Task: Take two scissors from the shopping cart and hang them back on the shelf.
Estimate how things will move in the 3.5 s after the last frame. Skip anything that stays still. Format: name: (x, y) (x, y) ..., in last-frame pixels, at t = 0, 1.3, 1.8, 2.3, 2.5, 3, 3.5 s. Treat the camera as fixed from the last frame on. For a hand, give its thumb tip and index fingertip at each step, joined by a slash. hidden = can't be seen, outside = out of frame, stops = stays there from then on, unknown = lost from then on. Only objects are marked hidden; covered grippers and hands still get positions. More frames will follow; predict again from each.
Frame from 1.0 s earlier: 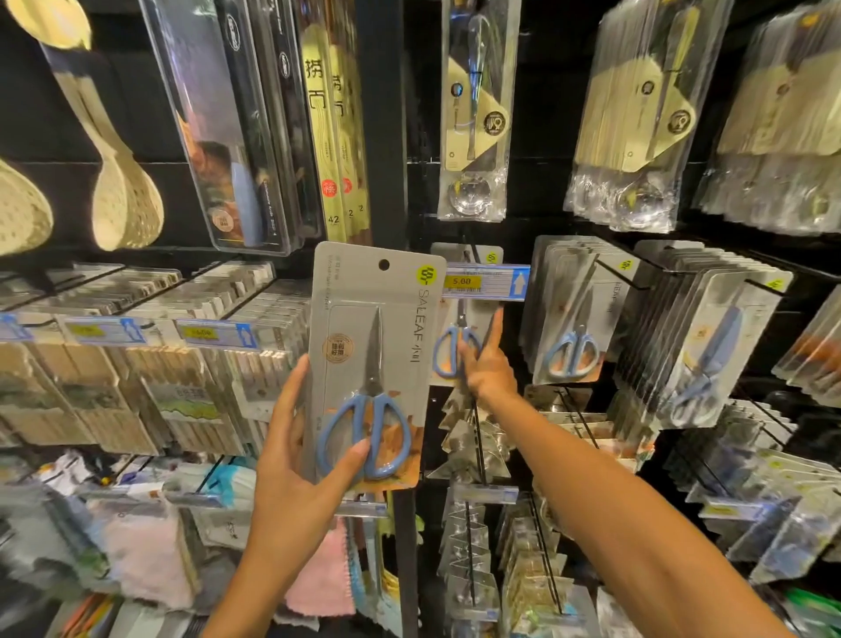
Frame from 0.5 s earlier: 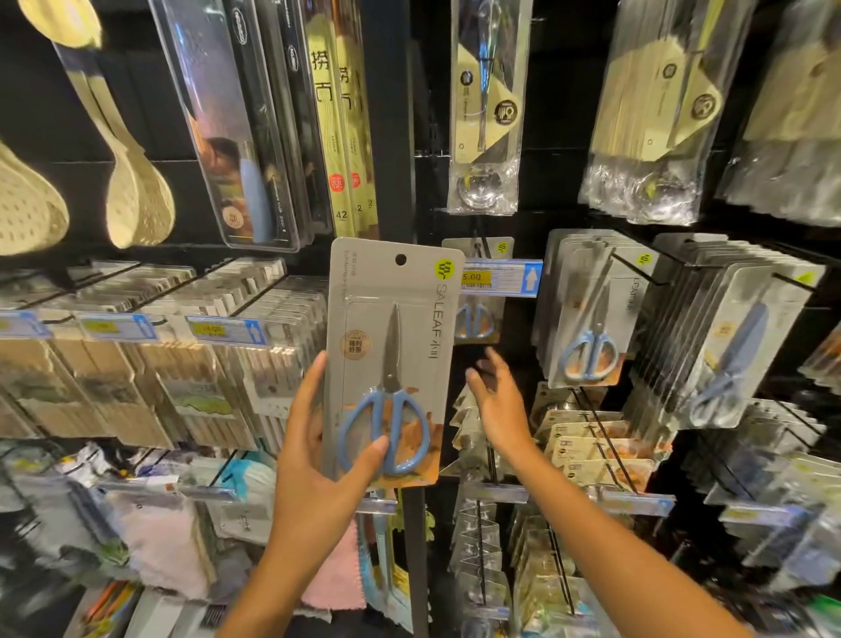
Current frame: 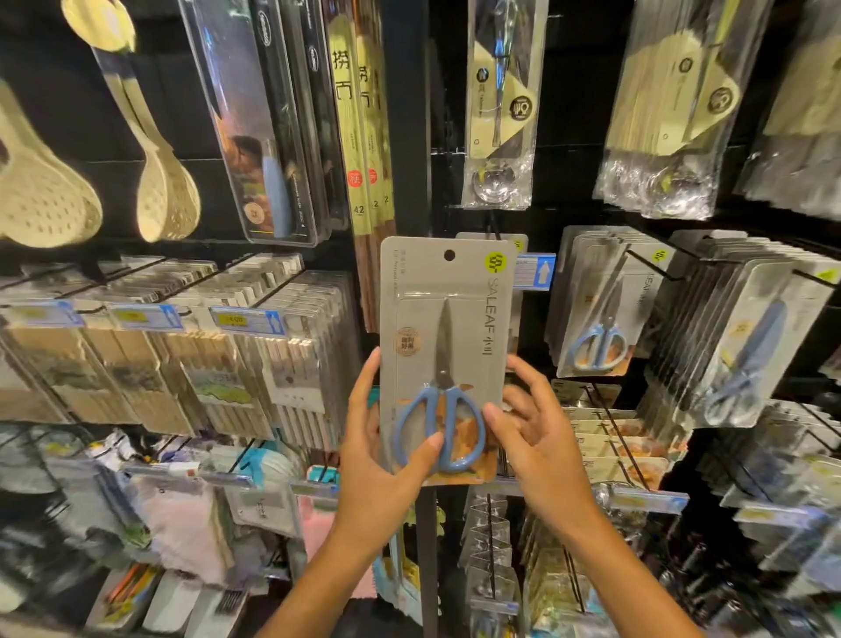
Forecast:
packaged blue-handled scissors: (444, 359) (514, 374) (513, 359) (516, 355) (512, 340) (497, 304) (493, 286)
left hand: (437, 433)/(378, 351) (437, 279)/(408, 214) (437, 278)/(408, 213) (436, 278)/(410, 213) stops
right hand: (492, 410)/(500, 359) (531, 413)/(543, 373) (527, 391)/(539, 350) (526, 382)/(538, 342) (522, 367)/(533, 334) (511, 335)/(504, 355) (520, 360)/(519, 381)

